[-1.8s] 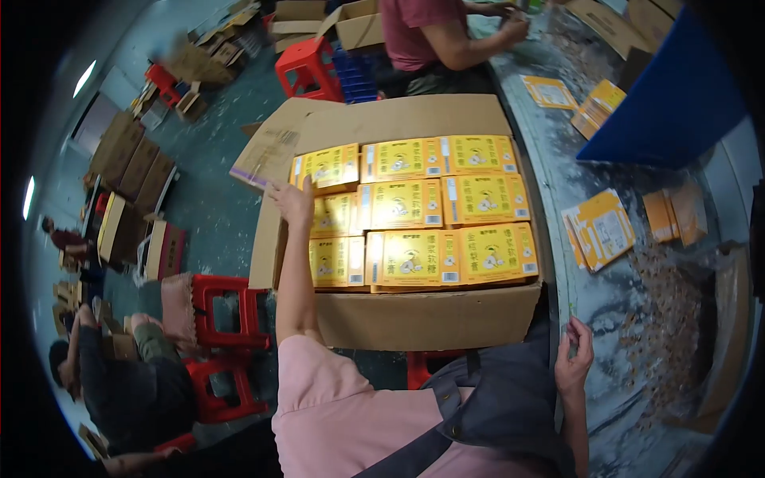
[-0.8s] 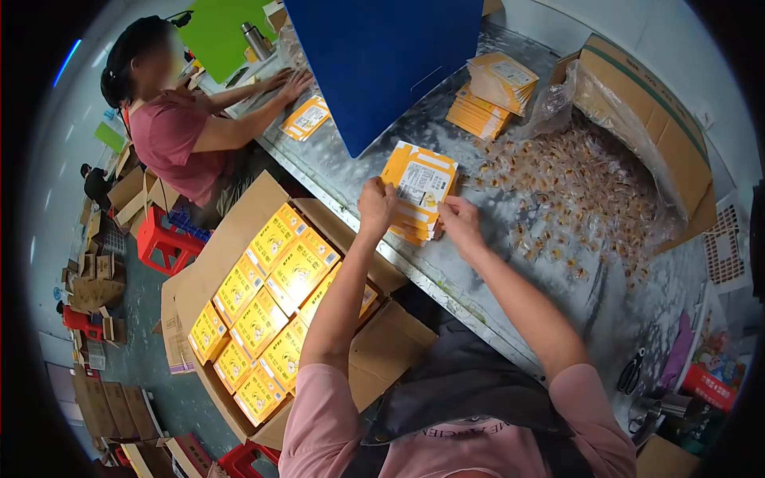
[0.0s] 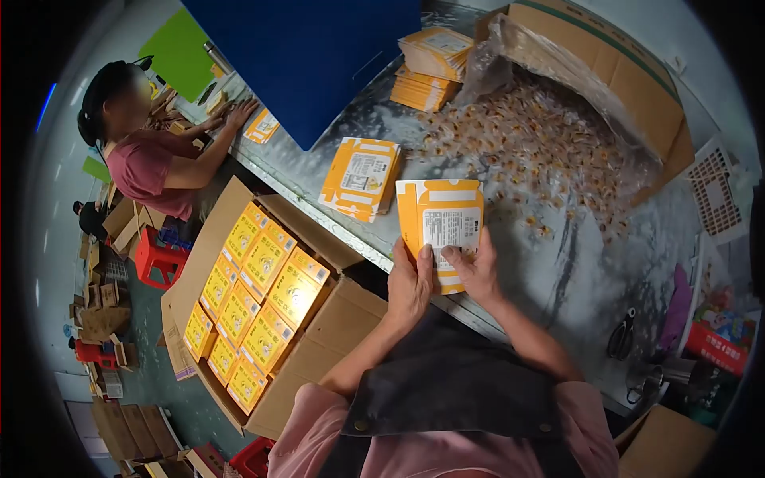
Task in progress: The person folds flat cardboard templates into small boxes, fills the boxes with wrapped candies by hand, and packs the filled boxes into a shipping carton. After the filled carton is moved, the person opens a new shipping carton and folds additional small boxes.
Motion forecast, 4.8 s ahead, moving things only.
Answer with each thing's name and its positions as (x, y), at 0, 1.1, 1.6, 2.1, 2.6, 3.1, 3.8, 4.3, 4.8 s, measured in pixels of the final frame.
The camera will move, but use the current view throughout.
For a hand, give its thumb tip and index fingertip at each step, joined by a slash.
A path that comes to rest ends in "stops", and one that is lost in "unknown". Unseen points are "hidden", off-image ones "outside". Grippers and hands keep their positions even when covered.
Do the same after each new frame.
yellow cardboard candy box: (442, 234) (496, 260) (494, 264) (494, 270) (496, 311) (488, 310) (499, 264) (488, 270) (489, 292)
left hand: (426, 249)/(408, 236) (486, 271)/(453, 247) (456, 259)/(452, 256) (443, 269)/(448, 259) (464, 290)/(465, 283) (465, 282)/(461, 281) (480, 269)/(457, 237) (473, 264)/(450, 238) (463, 263)/(463, 268)
right hand: (446, 247)/(457, 230) (505, 262)/(516, 242) (528, 257)/(521, 244) (522, 253)/(532, 265) (528, 270)/(517, 284) (509, 286)/(502, 287) (509, 273)/(531, 237) (521, 268)/(524, 234) (520, 267)/(514, 272)

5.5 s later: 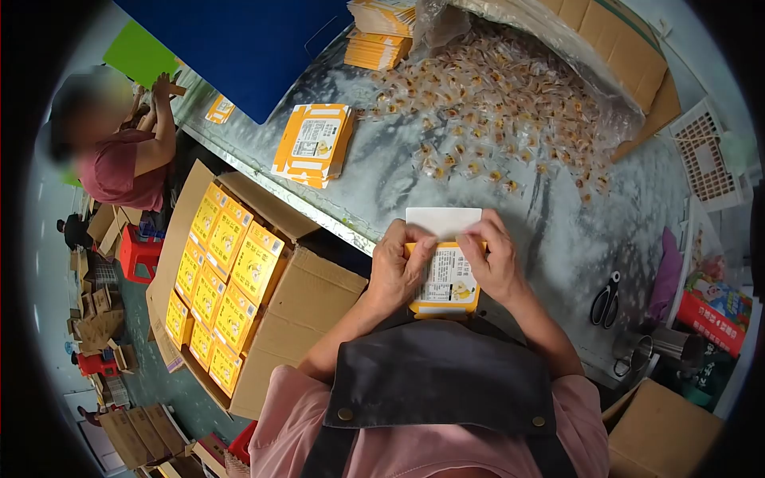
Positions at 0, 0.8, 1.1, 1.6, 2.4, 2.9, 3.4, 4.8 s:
yellow cardboard candy box: (443, 265) (426, 234) (412, 239) (384, 235) (402, 193) (443, 218) (439, 221) (499, 213)
handful of wrapped candies: hidden (486, 176) (502, 210) (473, 184) (485, 216) (501, 231) hidden hidden
left hand: (431, 241)/(419, 234) (422, 271)/(421, 207) (416, 281)/(437, 210) (398, 279)/(374, 201) (409, 235)/(415, 161) (447, 260)/(460, 188) (454, 263)/(456, 189) (479, 196)/(467, 162)
right hand: (458, 240)/(470, 221) (475, 189)/(474, 166) (488, 221)/(489, 205) (469, 200)/(466, 182) (496, 264)/(513, 197) (499, 255)/(519, 203) (474, 242)/(471, 223) (531, 206)/(524, 186)

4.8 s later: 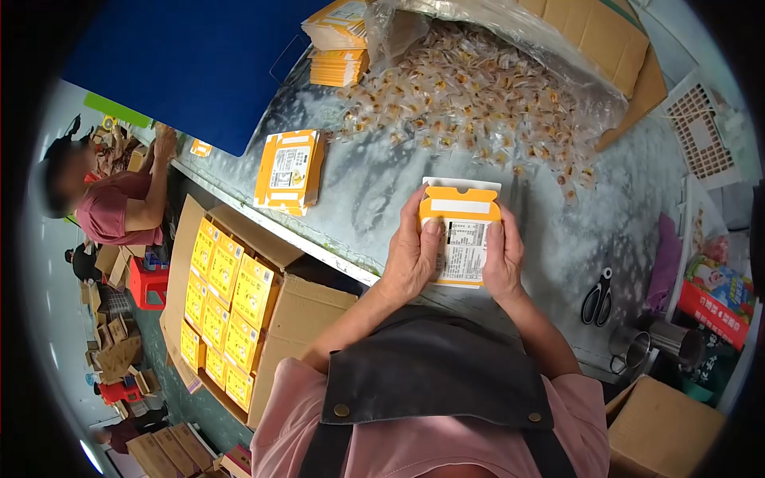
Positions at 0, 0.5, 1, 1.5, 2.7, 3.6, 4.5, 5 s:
yellow cardboard candy box: (460, 237) (450, 244) (450, 249) (438, 248) (300, 305) (204, 367) stops
left hand: (436, 223)/(423, 188) (412, 211)/(415, 203) (446, 232)/(428, 213) (438, 256)/(401, 214) (325, 329)/(285, 283) (227, 369)/(199, 354) (265, 170)/(269, 172) (251, 172)/(250, 167)
right hand: (495, 224)/(488, 203) (481, 221)/(481, 196) (465, 222)/(471, 203) (459, 253)/(467, 222) (318, 273)/(316, 305) (321, 292)/(321, 301) (308, 175)/(312, 184) (286, 173)/(301, 173)

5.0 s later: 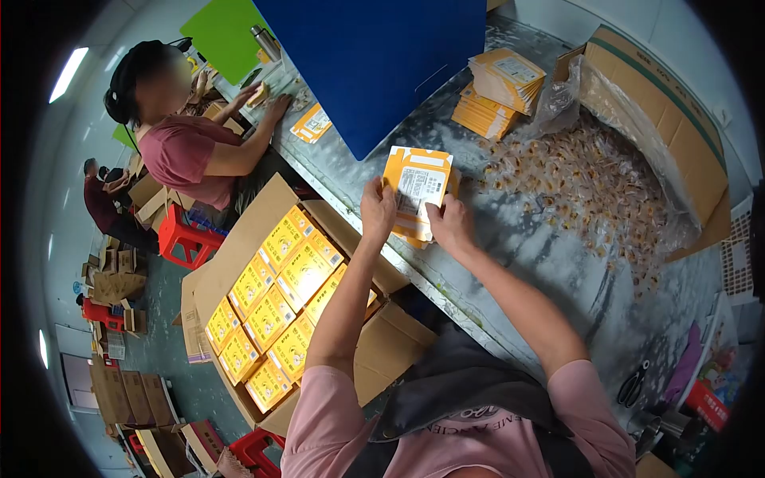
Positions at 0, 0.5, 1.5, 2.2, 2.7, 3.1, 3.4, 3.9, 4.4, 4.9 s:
yellow cardboard candy box: (416, 191) (471, 248) (530, 289) (529, 289) (536, 304) (537, 303) (529, 299) (519, 306) (527, 314) (513, 348)
left hand: (384, 185)/(380, 179) (445, 242)/(435, 224) (508, 287)/(503, 273) (510, 279)/(507, 269) (531, 295)/(520, 270) (534, 304)/(514, 275) (517, 294)/(496, 260) (496, 284)/(481, 273) (507, 307)/(507, 302) (496, 332)/(498, 326)
right hand: (428, 203)/(440, 208) (474, 267)/(490, 248) (546, 306)/(546, 292) (552, 301)/(549, 289) (574, 289)/(541, 278) (545, 295)/(539, 284) (533, 302)/(528, 289) (528, 303)/(521, 292) (536, 313)/(528, 296) (531, 328)/(521, 313)

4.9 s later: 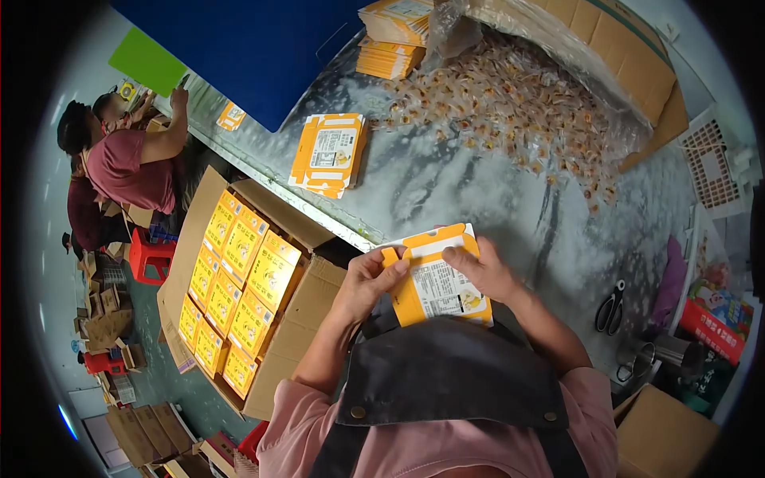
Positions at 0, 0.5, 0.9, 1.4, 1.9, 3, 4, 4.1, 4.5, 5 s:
yellow cardboard candy box: (438, 278) (421, 272) (443, 250) (438, 248) (430, 246) (419, 209) (396, 226) (395, 224) (389, 227) (382, 232)
handful of wrapped candies: hidden hidden hidden hidden hidden (522, 153) (495, 214) (499, 214) hidden hidden
left hand: (405, 261)/(409, 256) (403, 257)/(409, 249) (421, 241)/(392, 210) (410, 228)/(398, 199) (390, 211)/(397, 212) (391, 253)/(365, 225) (399, 266)/(375, 205) (399, 264)/(371, 201) (398, 267)/(365, 201) (399, 262)/(372, 204)
right hand: (445, 251)/(437, 238) (413, 265)/(425, 218) (453, 214)/(470, 186) (473, 218)/(460, 207) (459, 205)/(452, 191) (511, 164)/(518, 144) (479, 232)/(490, 210) (486, 228)/(496, 205) (460, 206)/(459, 180) (481, 227)/(484, 211)

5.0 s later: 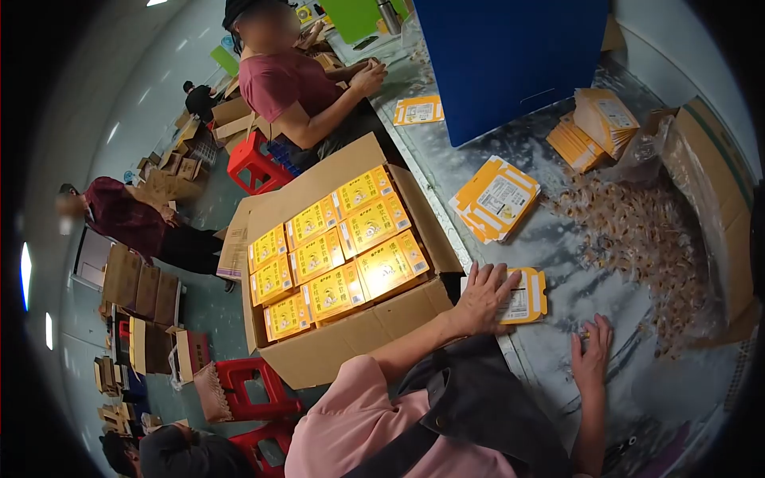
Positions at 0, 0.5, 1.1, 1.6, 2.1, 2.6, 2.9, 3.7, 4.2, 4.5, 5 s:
yellow cardboard candy box: (508, 296) (508, 297) (509, 296) (513, 296) (522, 300) (523, 300) (523, 299) (565, 326) (565, 332) (565, 332) (573, 313)
left hand: (505, 329)/(518, 271) (506, 329)/(518, 272) (507, 330)/(517, 272) (507, 329)/(520, 273) (511, 329)/(524, 278) (510, 331)/(529, 278) (511, 331)/(527, 277) (542, 347)/(585, 312) (543, 353)/(587, 320) (543, 353)/(586, 318) (562, 345)/(580, 291)
right hand: (579, 338)/(589, 327) (576, 340)/(587, 323) (577, 338)/(587, 322) (577, 338)/(587, 323) (656, 334)/(659, 324) (652, 332)/(662, 323) (629, 337)/(641, 328) (562, 379)/(598, 341) (582, 365)/(601, 342) (597, 347)/(601, 332) (600, 347)/(606, 338)

